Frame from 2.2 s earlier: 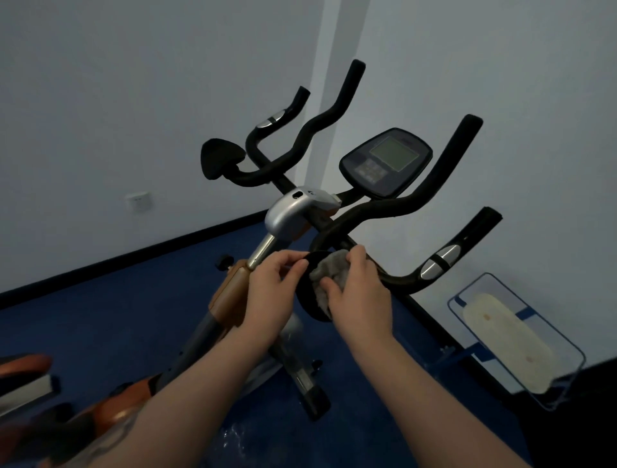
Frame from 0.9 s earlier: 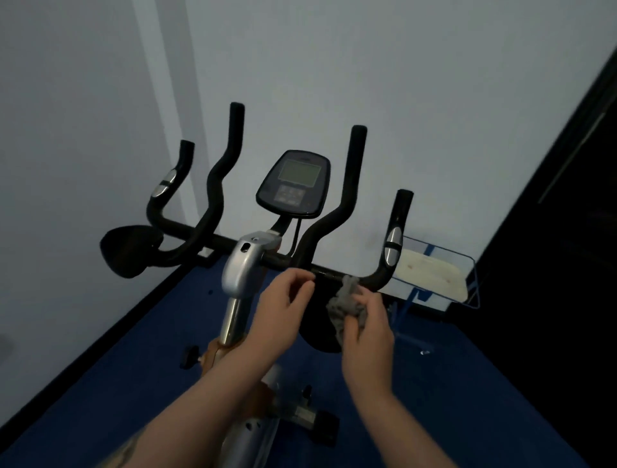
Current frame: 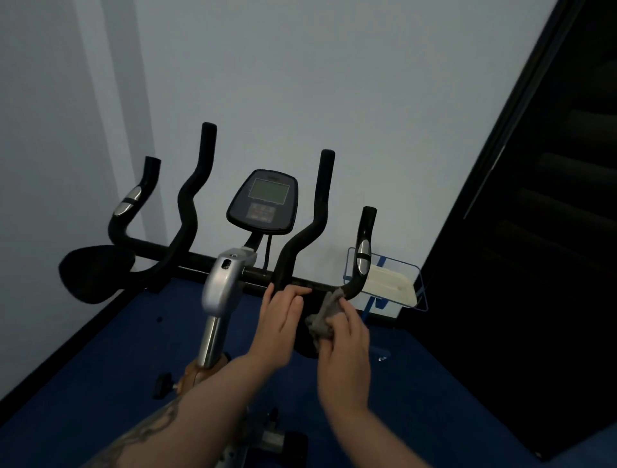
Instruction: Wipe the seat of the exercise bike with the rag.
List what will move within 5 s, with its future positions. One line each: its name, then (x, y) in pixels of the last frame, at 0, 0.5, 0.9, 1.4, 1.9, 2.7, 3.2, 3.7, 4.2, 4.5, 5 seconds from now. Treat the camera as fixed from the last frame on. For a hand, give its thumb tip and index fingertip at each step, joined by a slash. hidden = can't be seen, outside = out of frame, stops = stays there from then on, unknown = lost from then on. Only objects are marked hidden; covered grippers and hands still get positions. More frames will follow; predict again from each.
gray rag: (325, 315) (326, 318) (324, 316) (322, 316) (318, 308) (334, 283) (324, 301) (312, 303) (299, 302) (310, 308) (314, 284)
left hand: (297, 294)/(313, 293) (297, 294)/(313, 294) (297, 296)/(313, 294) (296, 296)/(312, 294) (297, 295)/(313, 294) (297, 295)/(312, 294) (296, 294)/(311, 292) (296, 297)/(311, 292) (269, 311)/(290, 298) (266, 318)/(284, 302) (288, 307)/(306, 293)
right hand: (323, 333)/(321, 328) (320, 336)/(319, 325) (324, 331)/(320, 322) (325, 332)/(319, 329) (324, 333)/(318, 305) (344, 296)/(335, 274) (339, 315)/(329, 298) (326, 315)/(314, 295) (308, 318)/(297, 304) (323, 313)/(313, 311) (320, 286)/(309, 280)

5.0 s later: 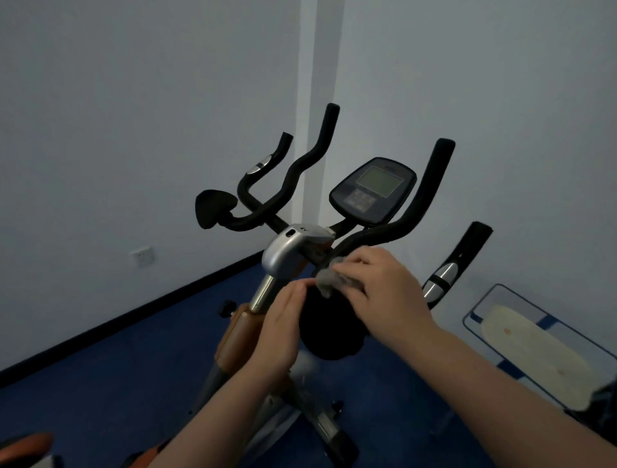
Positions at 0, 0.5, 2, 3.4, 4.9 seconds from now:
gray rag: (333, 278) (339, 289) (343, 311) (346, 282) (341, 306)
left hand: (298, 287)/(322, 284) (313, 282)/(330, 291) (317, 289)/(319, 296) (316, 288)/(314, 299) (302, 285)/(307, 306)
right hand: (337, 282)/(329, 271) (341, 291)/(339, 275) (360, 297)/(376, 301) (347, 254)/(355, 268) (349, 288)/(359, 303)

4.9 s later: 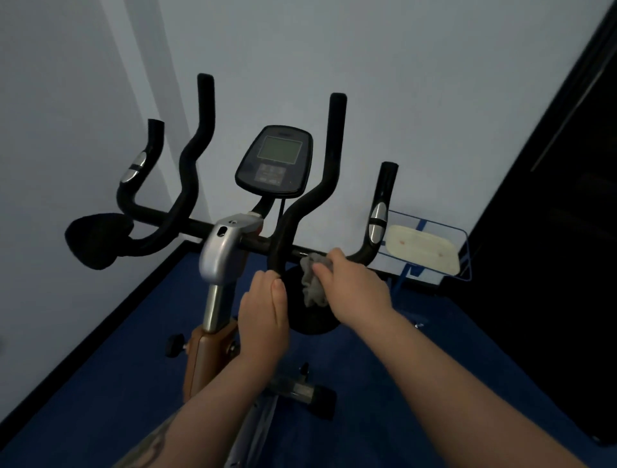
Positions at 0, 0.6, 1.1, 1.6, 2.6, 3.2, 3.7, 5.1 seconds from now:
gray rag: (314, 279) (343, 291) (322, 292) (330, 307) (338, 268) (295, 261) (303, 251) (354, 264)
left hand: (274, 277)/(282, 295) (327, 295)/(331, 274) (309, 288)/(304, 289) (284, 285)/(290, 271) (305, 265)/(307, 260) (297, 264)/(298, 259) (301, 265)/(299, 263) (329, 236)/(331, 235)
right hand: (316, 259)/(328, 268) (344, 270)/(350, 285) (301, 270)/(313, 256) (326, 307)/(328, 286) (340, 266)/(324, 244) (303, 253)/(301, 254) (309, 265)/(295, 243) (347, 250)/(358, 249)

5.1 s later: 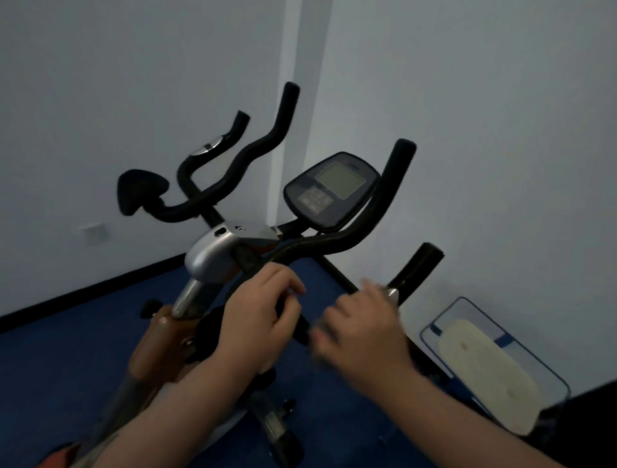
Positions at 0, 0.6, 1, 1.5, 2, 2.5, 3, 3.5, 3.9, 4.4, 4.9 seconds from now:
gray rag: (319, 341) (286, 317) (271, 293) (279, 295) (358, 326) (394, 289) (420, 266) (382, 302) (315, 332) (283, 311) (290, 313)
left hand: (292, 293)/(300, 294) (221, 294)/(224, 290) (222, 290)/(227, 285) (233, 296)/(240, 289) (339, 278)/(343, 278) (321, 273)/(329, 284) (314, 268)/(322, 286) (306, 265)/(319, 283) (296, 273)/(306, 284) (230, 303)/(232, 307) (230, 303)/(232, 303)
right hand: (318, 320)/(338, 326) (294, 317)/(284, 300) (261, 288)/(275, 289) (272, 303)/(284, 282) (356, 334)/(367, 288) (387, 279)/(430, 272) (410, 265)/(403, 252) (375, 311)/(374, 278) (316, 341)/(334, 339) (285, 314)/(289, 305) (282, 319)/(293, 312)

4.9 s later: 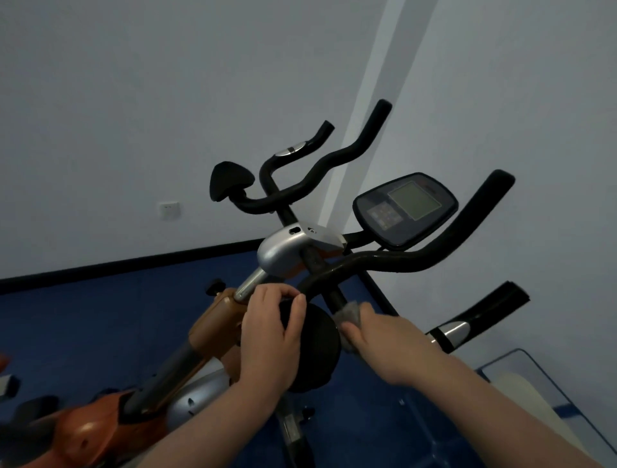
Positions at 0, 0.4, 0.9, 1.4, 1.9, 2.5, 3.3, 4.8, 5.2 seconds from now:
gray rag: (348, 321) (342, 305) (383, 339) (422, 333) (483, 295) (436, 335) (350, 337) (358, 342) (353, 332)
left hand: (301, 298)/(303, 299) (304, 304)/(310, 305) (316, 309)/(326, 309) (321, 311)/(332, 311) (320, 311)/(333, 310) (318, 308)/(329, 309) (336, 312)/(329, 316) (305, 291)/(315, 292) (307, 298)/(319, 298)
right hand: (341, 325)/(350, 321) (334, 312)/(345, 297) (365, 348)/(376, 337) (458, 321)/(468, 321) (508, 272)/(514, 272) (433, 319)/(436, 322) (351, 327)/(356, 320) (352, 337)/(360, 330) (347, 333)/(355, 300)

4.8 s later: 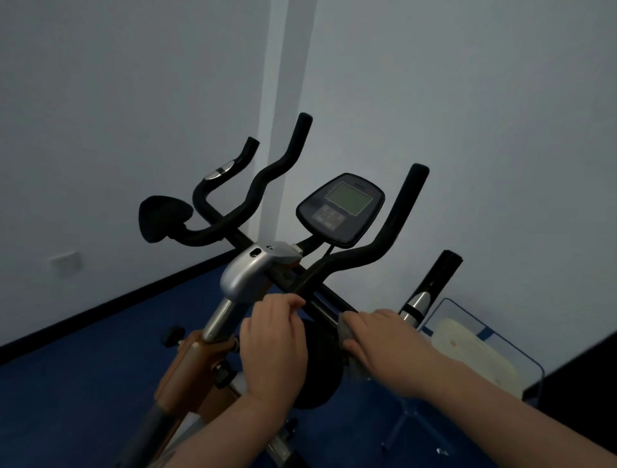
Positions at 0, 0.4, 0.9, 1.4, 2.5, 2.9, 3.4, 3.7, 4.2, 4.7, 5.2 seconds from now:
gray rag: (348, 340) (342, 333) (402, 317) (397, 336) (320, 275) (303, 290) (313, 283) (324, 255) (310, 268) (320, 274) (347, 260)
left hand: (294, 310)/(302, 308) (296, 316)/(306, 312) (296, 316)/(304, 311) (283, 298)/(292, 288) (269, 310)/(282, 310) (272, 309)/(281, 307) (292, 296)/(296, 281) (314, 278)/(311, 262) (322, 308)/(313, 277) (310, 309)/(307, 279) (325, 302)/(311, 277)
right hand: (343, 337)/(346, 328) (338, 335)/(333, 303) (400, 302)/(396, 296) (386, 336)/(377, 319) (315, 279)/(305, 261) (300, 295)/(289, 286) (307, 284)/(297, 273) (314, 248)/(309, 236) (302, 259)/(297, 251) (318, 273)/(311, 261) (344, 255)/(338, 245)

